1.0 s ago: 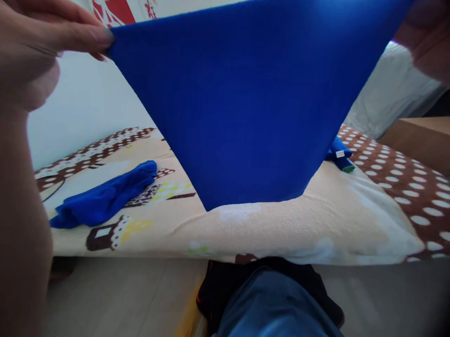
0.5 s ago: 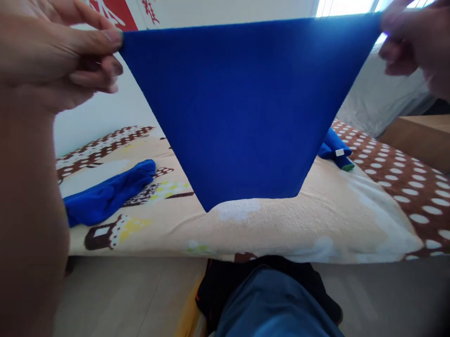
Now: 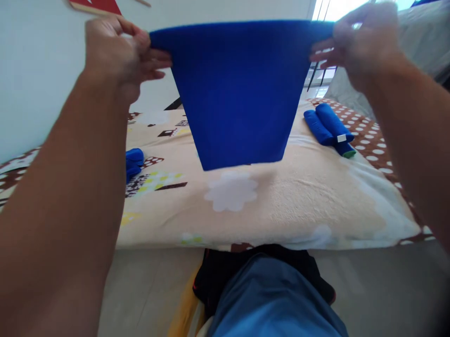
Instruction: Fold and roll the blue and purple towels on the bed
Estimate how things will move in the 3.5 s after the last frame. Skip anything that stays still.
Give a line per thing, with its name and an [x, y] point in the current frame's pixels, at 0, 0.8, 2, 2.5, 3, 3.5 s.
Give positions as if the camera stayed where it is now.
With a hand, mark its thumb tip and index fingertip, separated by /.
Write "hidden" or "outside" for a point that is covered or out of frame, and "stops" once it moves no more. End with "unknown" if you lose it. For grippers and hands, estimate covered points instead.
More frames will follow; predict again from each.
blue square towel: [241, 95] [255, 180] stops
left hand: [149, 42]/[149, 36] [202, 224]/[208, 223] [241, 212]/[237, 193] [220, 222]/[221, 200] [243, 156]/[242, 148] [235, 152]/[232, 146]

